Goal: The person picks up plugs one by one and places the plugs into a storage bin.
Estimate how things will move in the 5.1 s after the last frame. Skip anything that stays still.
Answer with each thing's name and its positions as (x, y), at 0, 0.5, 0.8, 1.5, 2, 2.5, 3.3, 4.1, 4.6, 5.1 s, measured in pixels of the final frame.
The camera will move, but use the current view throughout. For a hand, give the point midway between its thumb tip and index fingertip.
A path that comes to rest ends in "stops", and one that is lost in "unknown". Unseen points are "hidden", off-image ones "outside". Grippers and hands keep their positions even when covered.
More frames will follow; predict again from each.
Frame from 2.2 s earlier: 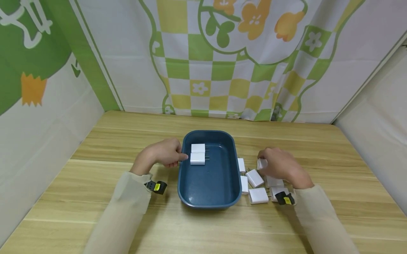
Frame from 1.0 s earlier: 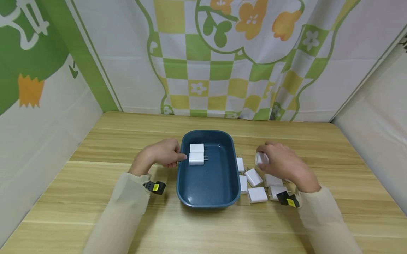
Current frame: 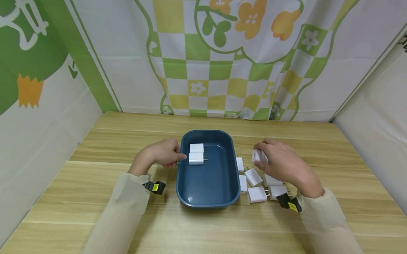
white charger plug: (259, 157) (258, 157) (258, 156) (256, 155) (252, 156) (241, 157) (220, 154) (201, 161) (195, 164) (194, 170)
right hand: (248, 156) (247, 156) (246, 155) (245, 154) (241, 156) (231, 157) (211, 155) (193, 163) (187, 165) (187, 171)

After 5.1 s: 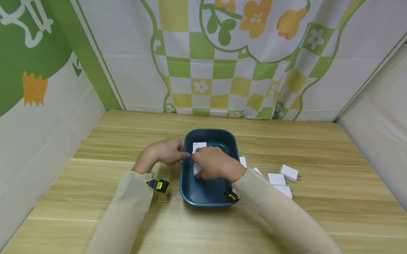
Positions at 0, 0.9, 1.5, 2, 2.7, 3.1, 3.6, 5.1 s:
right hand: (191, 170) (191, 174) (194, 171) (192, 166) (192, 163) (195, 157) (205, 155) (244, 152)

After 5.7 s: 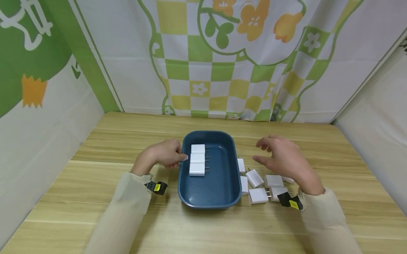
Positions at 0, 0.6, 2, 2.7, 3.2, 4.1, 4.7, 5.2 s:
white charger plug: (288, 179) (288, 179) (286, 174) (285, 173) (285, 172) (284, 170) (284, 170) (283, 166)
right hand: (248, 153) (257, 154) (275, 169) (275, 174) (276, 173) (275, 172) (275, 171) (275, 168)

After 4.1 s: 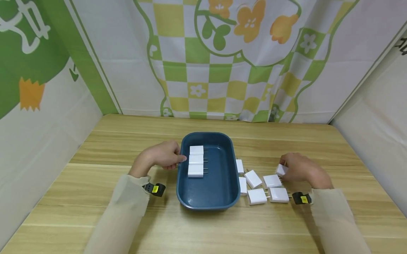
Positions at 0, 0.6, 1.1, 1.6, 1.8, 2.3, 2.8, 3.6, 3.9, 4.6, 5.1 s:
white charger plug: (282, 171) (282, 171) (281, 166) (280, 161) (280, 161) (276, 158) (271, 155) (261, 154) (254, 155) (231, 157) (216, 163)
right hand: (273, 172) (273, 172) (273, 168) (272, 162) (271, 161) (267, 158) (262, 154) (252, 155) (244, 156) (222, 157) (208, 163)

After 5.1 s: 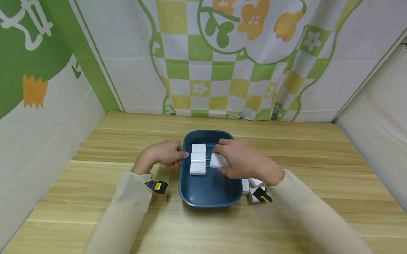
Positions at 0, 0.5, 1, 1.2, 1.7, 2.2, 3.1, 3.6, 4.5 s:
white charger plug: (218, 161) (206, 164) (197, 169) (195, 170) (194, 174) (194, 177) stops
right hand: (210, 161) (198, 164) (190, 169) (189, 171) (189, 175) (189, 178) stops

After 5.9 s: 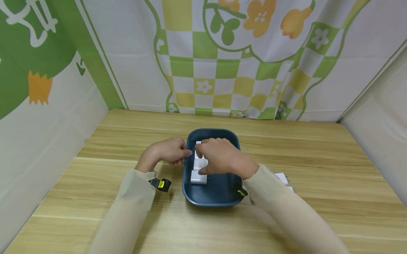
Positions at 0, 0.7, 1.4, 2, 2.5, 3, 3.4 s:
right hand: (195, 165) (206, 160) (229, 161) (246, 165) (257, 169) (264, 177) (266, 179)

